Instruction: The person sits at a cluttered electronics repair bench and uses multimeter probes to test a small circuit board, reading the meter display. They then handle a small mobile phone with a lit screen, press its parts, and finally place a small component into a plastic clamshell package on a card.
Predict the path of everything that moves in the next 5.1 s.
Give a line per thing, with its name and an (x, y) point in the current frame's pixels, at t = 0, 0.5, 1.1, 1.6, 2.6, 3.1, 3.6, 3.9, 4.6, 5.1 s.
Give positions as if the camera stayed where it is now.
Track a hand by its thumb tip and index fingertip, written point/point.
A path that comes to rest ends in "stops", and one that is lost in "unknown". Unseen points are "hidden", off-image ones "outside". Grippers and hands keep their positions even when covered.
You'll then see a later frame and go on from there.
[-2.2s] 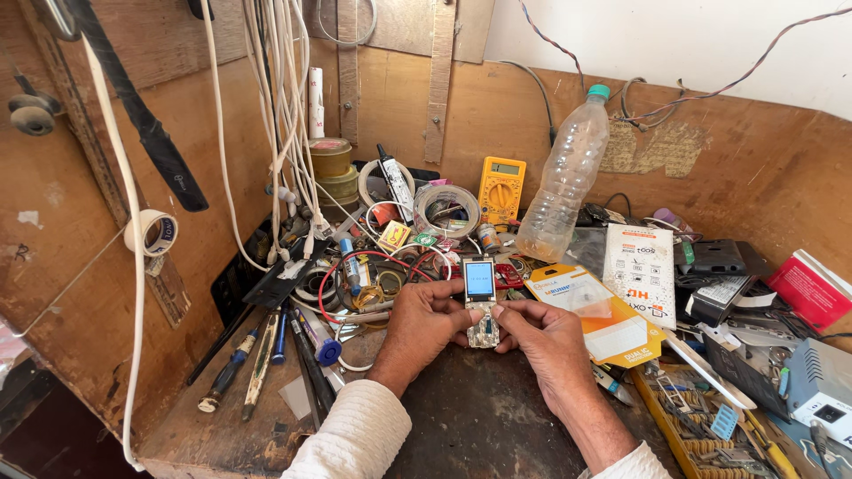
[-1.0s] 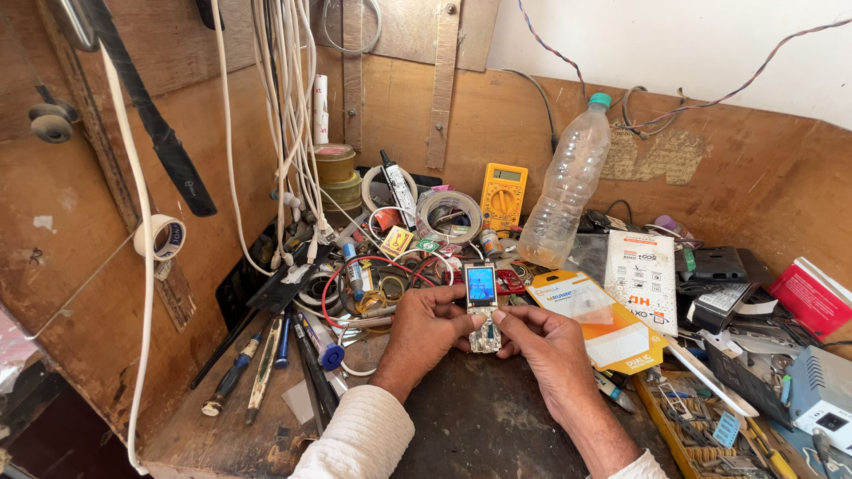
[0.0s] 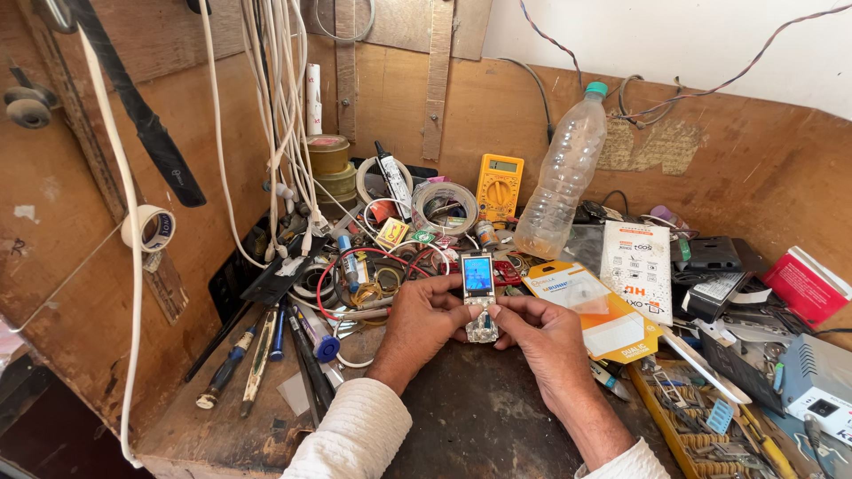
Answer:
small caseless mobile phone with screen: (479, 298) (478, 296) (471, 297) (469, 302) (461, 307) (463, 307) (464, 307) (466, 324) (438, 339) (438, 339)
black and white phone battery: hidden hidden hidden (480, 323) (550, 282) (574, 313) (546, 314) (544, 321) stops
left hand: (479, 310)/(479, 283) (486, 298)/(479, 287) (479, 298)/(476, 291) (477, 300)/(478, 292) (468, 298)/(474, 290) (470, 301)/(471, 285) (469, 302)/(462, 279) (476, 319)/(481, 287) (539, 337)/(512, 304) (551, 302)/(535, 305)
right hand: (494, 311)/(490, 304) (495, 310)/(497, 303) (481, 315)/(481, 300) (487, 310)/(481, 302) (573, 290)/(577, 271) (612, 293)/(613, 281) (571, 326)/(574, 311) (574, 329)/(576, 312) (616, 327)/(625, 313) (590, 316)/(602, 290)

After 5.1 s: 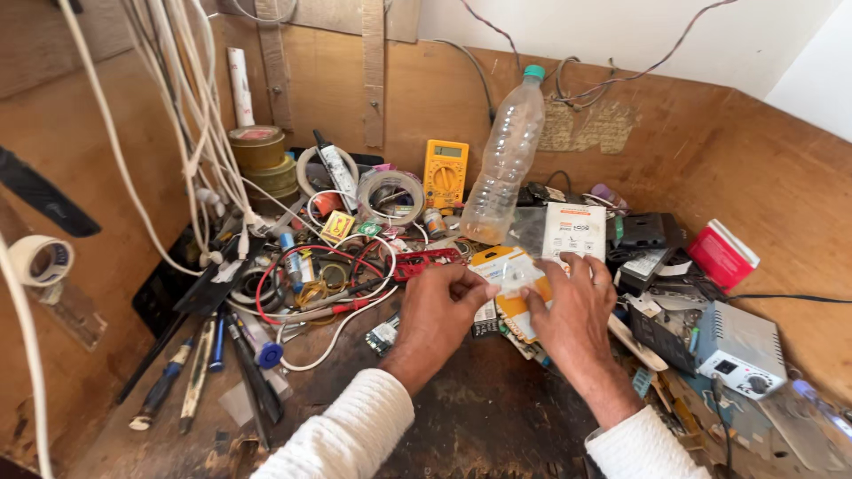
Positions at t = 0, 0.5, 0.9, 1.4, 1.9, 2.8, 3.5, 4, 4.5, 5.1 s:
black and white phone battery: (485, 317) hidden hidden hidden hidden (475, 334) (483, 315) (472, 319) (469, 320) (478, 329)
small clear plastic pouch: (513, 277) (496, 287) (473, 308) (454, 313) (446, 267) (436, 304) (446, 322) (447, 324) (457, 316) (475, 319)
left hand: (490, 287)/(476, 290) (462, 269)/(467, 311) (470, 284)/(449, 328) (446, 301)/(431, 312) (427, 264)/(432, 286) (437, 307)/(428, 309) (447, 321)/(448, 313) (456, 319)/(463, 312) (455, 317)/(466, 307) (474, 323)/(477, 318)
right hand: (529, 295)/(540, 270) (521, 303)/(520, 297) (497, 326)/(497, 320) (499, 315)/(498, 307) (429, 329)/(431, 316) (484, 324)/(480, 314) (500, 312)/(500, 296) (496, 302)/(494, 296) (504, 299)/(497, 296) (499, 291)/(495, 286)

